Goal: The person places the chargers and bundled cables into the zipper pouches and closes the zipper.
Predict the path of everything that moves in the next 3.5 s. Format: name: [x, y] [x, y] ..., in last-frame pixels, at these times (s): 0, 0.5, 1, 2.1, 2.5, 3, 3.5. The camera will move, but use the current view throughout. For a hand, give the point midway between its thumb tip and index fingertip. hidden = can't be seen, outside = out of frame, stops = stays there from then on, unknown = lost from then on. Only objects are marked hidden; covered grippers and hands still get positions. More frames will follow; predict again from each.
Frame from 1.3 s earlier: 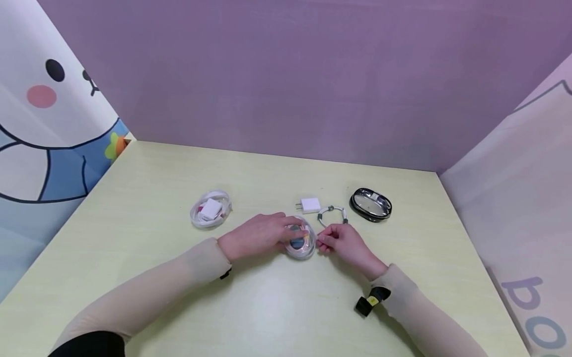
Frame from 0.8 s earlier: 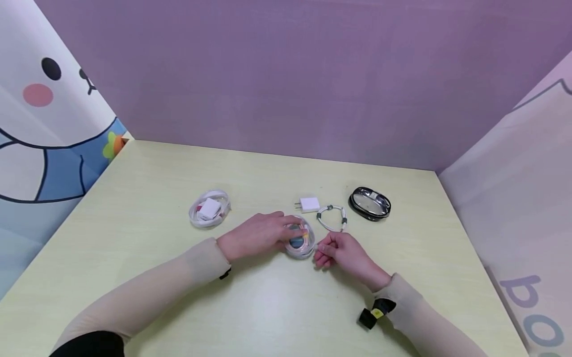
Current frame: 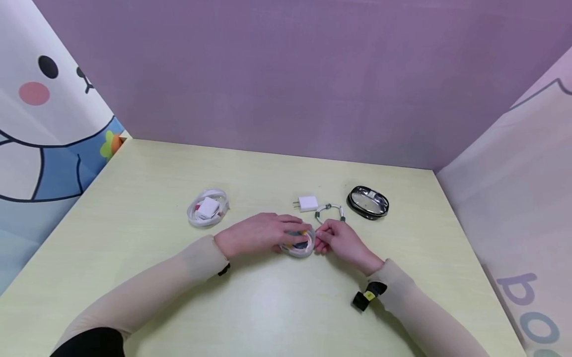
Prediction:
right hand: [315, 236] [318, 247] [319, 249] [321, 240] [318, 247] stops

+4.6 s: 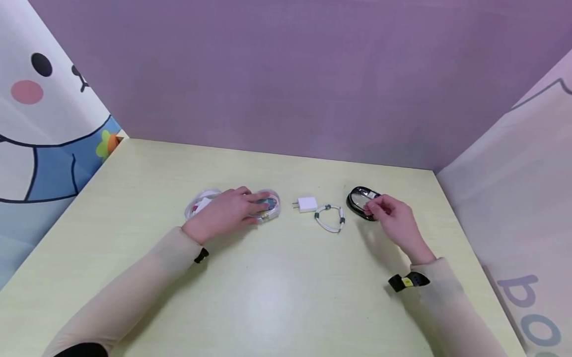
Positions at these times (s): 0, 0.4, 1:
left hand: [261, 215] [254, 208] [266, 202]
right hand: [366, 206] [377, 200] [366, 213]

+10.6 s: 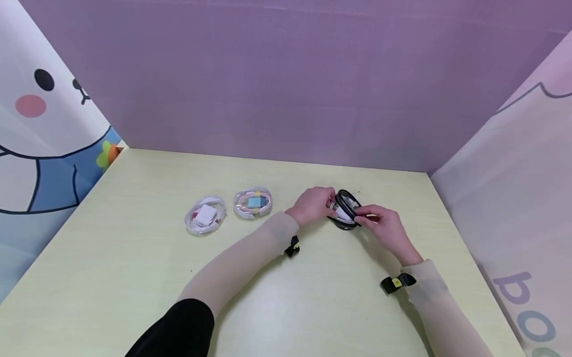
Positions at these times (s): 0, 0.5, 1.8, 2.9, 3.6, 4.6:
clear black-rimmed zipper pouch: [345, 210] [345, 210] [344, 210] [340, 213] [328, 226] [311, 238]
white charger: [345, 213] [345, 212] [345, 211] [341, 214] [329, 227] [313, 238]
bundled white cable: [341, 211] [342, 211] [342, 211] [339, 213] [327, 226] hidden
left hand: [333, 210] [332, 208] [328, 214] [330, 216] [320, 230] [306, 248]
right hand: [354, 216] [351, 222] [361, 215] [360, 216] [346, 225] [325, 234]

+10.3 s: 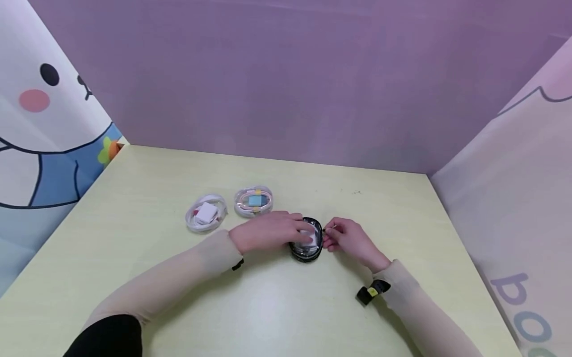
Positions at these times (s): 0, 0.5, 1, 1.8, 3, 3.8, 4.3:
right hand: [324, 234] [324, 233] [327, 237] [326, 250] [330, 232] [334, 243] [326, 253]

